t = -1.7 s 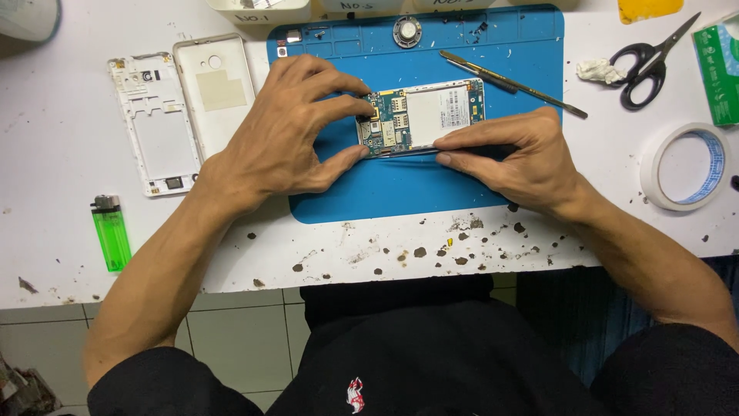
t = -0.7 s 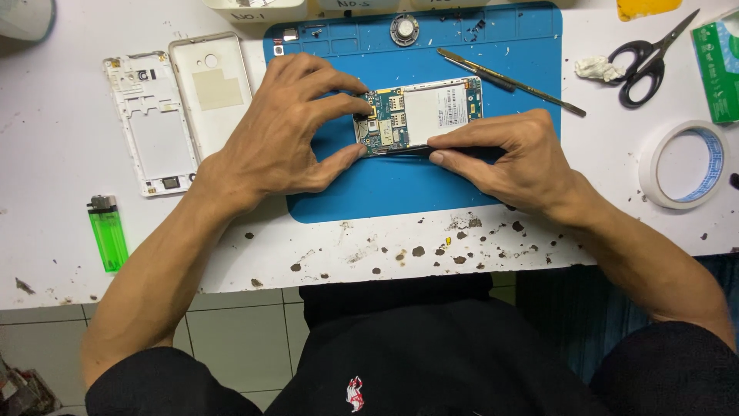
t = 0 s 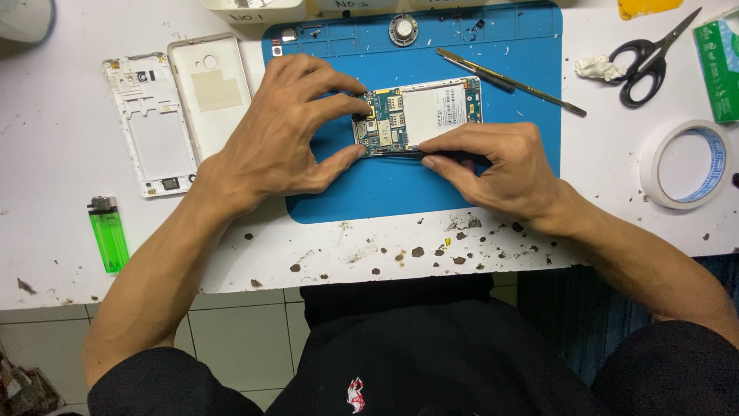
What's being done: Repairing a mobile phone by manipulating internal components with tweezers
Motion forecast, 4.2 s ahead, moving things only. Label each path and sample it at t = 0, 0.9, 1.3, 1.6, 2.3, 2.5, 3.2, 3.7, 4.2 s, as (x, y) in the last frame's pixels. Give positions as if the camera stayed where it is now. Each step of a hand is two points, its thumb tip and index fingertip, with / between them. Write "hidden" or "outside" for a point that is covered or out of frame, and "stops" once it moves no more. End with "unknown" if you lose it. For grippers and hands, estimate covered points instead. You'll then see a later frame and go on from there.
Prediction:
black tweezers: (432, 155) (432, 160) (432, 161) (431, 161) (433, 161) (436, 161) (441, 165) stops
left hand: (365, 151)/(368, 107) (364, 152)/(367, 109) (364, 151)/(366, 111) (363, 151)/(366, 108) (363, 152)/(366, 109) (363, 151)/(365, 110) (361, 153)/(364, 103) (359, 150)/(361, 92) (356, 147)/(355, 87)
right hand: (424, 161)/(421, 146) (425, 161)/(421, 154) (425, 161)/(421, 154) (425, 161)/(421, 154) (428, 166)/(422, 154) (435, 164)/(427, 156) (452, 156)/(455, 127) (451, 147)/(459, 75) (449, 151)/(459, 78)

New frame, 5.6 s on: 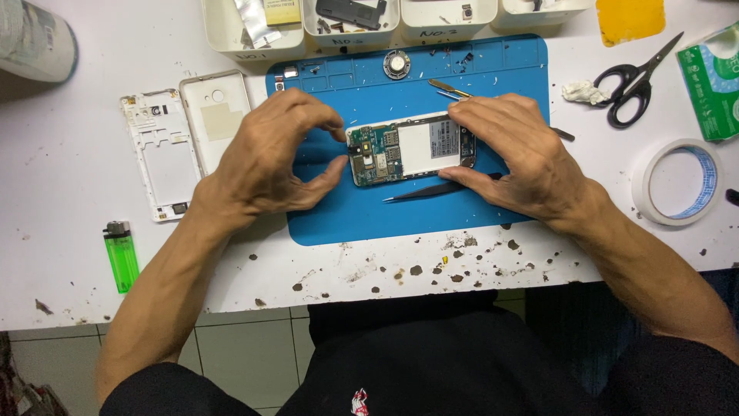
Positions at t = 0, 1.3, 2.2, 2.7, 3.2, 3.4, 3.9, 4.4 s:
left hand: (343, 155)/(339, 127) (358, 178)/(355, 120) (360, 181)/(356, 114) (354, 178)/(355, 116) (357, 179)/(358, 117) (357, 177)/(360, 119) (350, 147)/(336, 124) (367, 180)/(366, 114)

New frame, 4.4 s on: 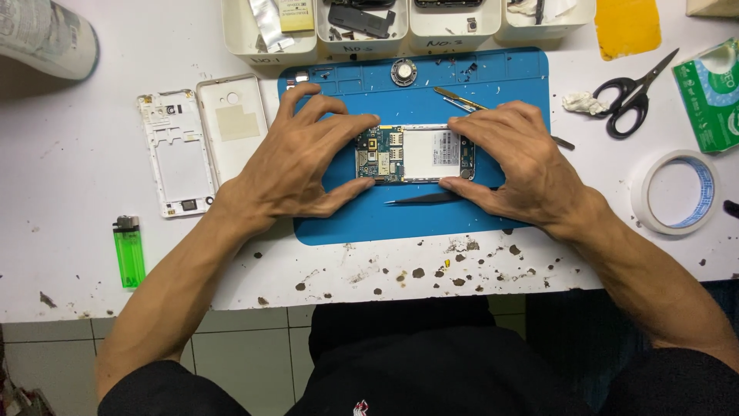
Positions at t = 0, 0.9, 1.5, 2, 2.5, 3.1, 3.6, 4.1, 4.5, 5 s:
long thin brass-coloured tool: (462, 99) (462, 99) (462, 99) (462, 99) (462, 99) (462, 99) (462, 99) (462, 99) (462, 99) (506, 117)
left hand: (373, 182)/(375, 118) (378, 181)/(376, 171) (366, 180)/(376, 180) (372, 191)/(378, 178) (369, 183)/(373, 170) (354, 181)/(374, 176) (355, 195)/(373, 185) (353, 166)/(368, 154) (369, 154)/(367, 136) (372, 188)/(374, 115)
right hand: (443, 186)/(454, 124) (443, 181)/(451, 122) (436, 177)/(442, 138) (400, 218)/(389, 176) (396, 222)/(384, 182) (398, 220)/(383, 181) (398, 223)/(383, 181) (445, 168)/(438, 140) (479, 167)/(495, 156) (509, 141)/(504, 105)

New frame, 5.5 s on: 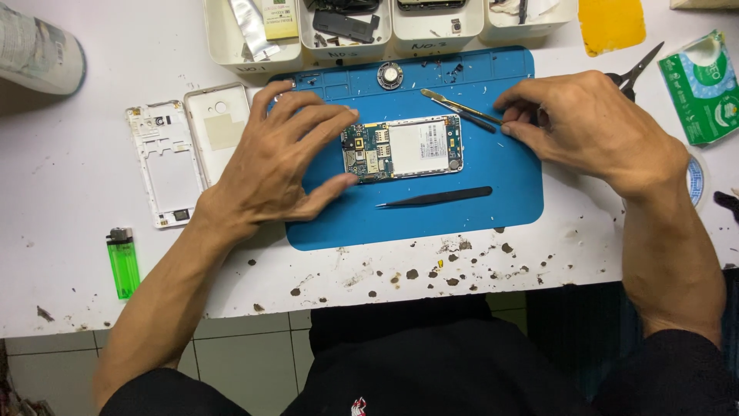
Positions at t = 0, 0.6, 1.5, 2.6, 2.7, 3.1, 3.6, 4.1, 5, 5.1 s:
long thin brass-coloured tool: (492, 119) (414, 162) (314, 169) (322, 227) stops
small black screwdriver: (471, 119) (471, 119) (466, 120) (514, 107) (516, 107) (492, 96) (446, 68) (416, 81) (435, 87) (434, 86)
left hand: (358, 182)/(355, 114) (394, 180)/(397, 158) (320, 151)/(310, 155) (359, 173)/(343, 114) (375, 194)/(366, 118) (374, 186)/(379, 139) (374, 185)/(387, 141) (377, 183)/(386, 139) (397, 158)/(387, 89) (397, 158)/(387, 89)
right hand: (510, 126)/(498, 105) (468, 190)/(448, 157) (486, 135)/(482, 101) (530, 104)/(509, 97) (518, 107)/(503, 97) (472, 106)/(468, 94) (436, 72)/(436, 60) (413, 80)/(412, 72) (420, 86)/(421, 71) (416, 86)/(417, 71)

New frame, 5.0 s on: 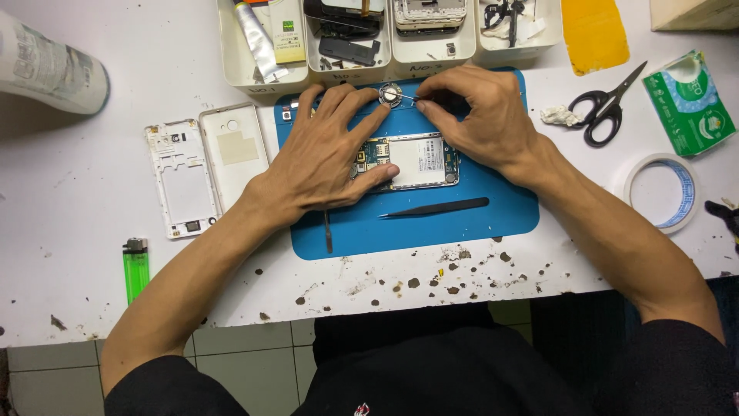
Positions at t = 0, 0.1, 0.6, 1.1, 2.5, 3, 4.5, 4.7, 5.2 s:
small black screwdriver: (432, 103) (431, 102) (425, 101) (429, 109) (423, 111) (424, 104) (464, 88) (463, 81) (441, 91)
left hand: (397, 169)/(387, 106) (397, 169)/(387, 105) (398, 169)/(386, 106) (396, 169)/(386, 105) (393, 164)/(386, 109) (393, 163)/(386, 108) (371, 194)/(372, 148) stops
right hand: (418, 103)/(419, 89) (414, 103)/(415, 89) (407, 106)/(409, 97) (425, 114)/(415, 103) (420, 112)/(413, 112) (422, 104)/(413, 100) (460, 86)/(453, 80) (460, 84)/(453, 59) (440, 86)/(433, 82)

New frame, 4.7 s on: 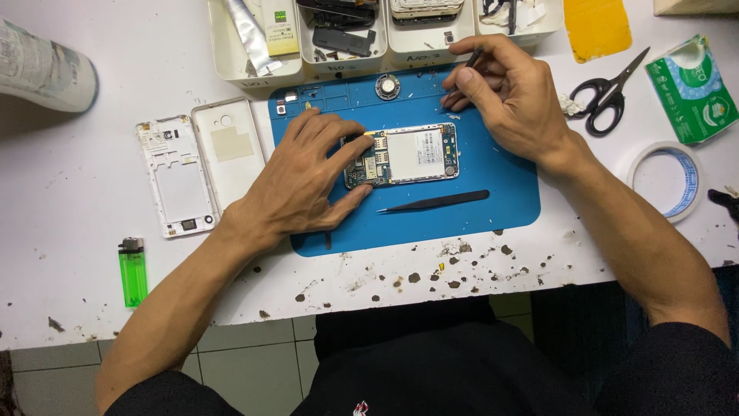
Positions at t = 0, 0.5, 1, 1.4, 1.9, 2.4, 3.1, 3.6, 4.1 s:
small black screwdriver: (463, 72) (440, 82) (411, 94) (412, 98) (412, 98) (410, 109) (409, 114) (403, 116) (402, 117)
right hand: (460, 75)/(452, 49) (439, 77)/(432, 73) (406, 89)/(401, 89) (412, 90)/(408, 90) (409, 92)/(407, 94) (401, 115)/(403, 111) (396, 123)/(394, 108) (401, 114)/(399, 103) (403, 117)/(394, 110)

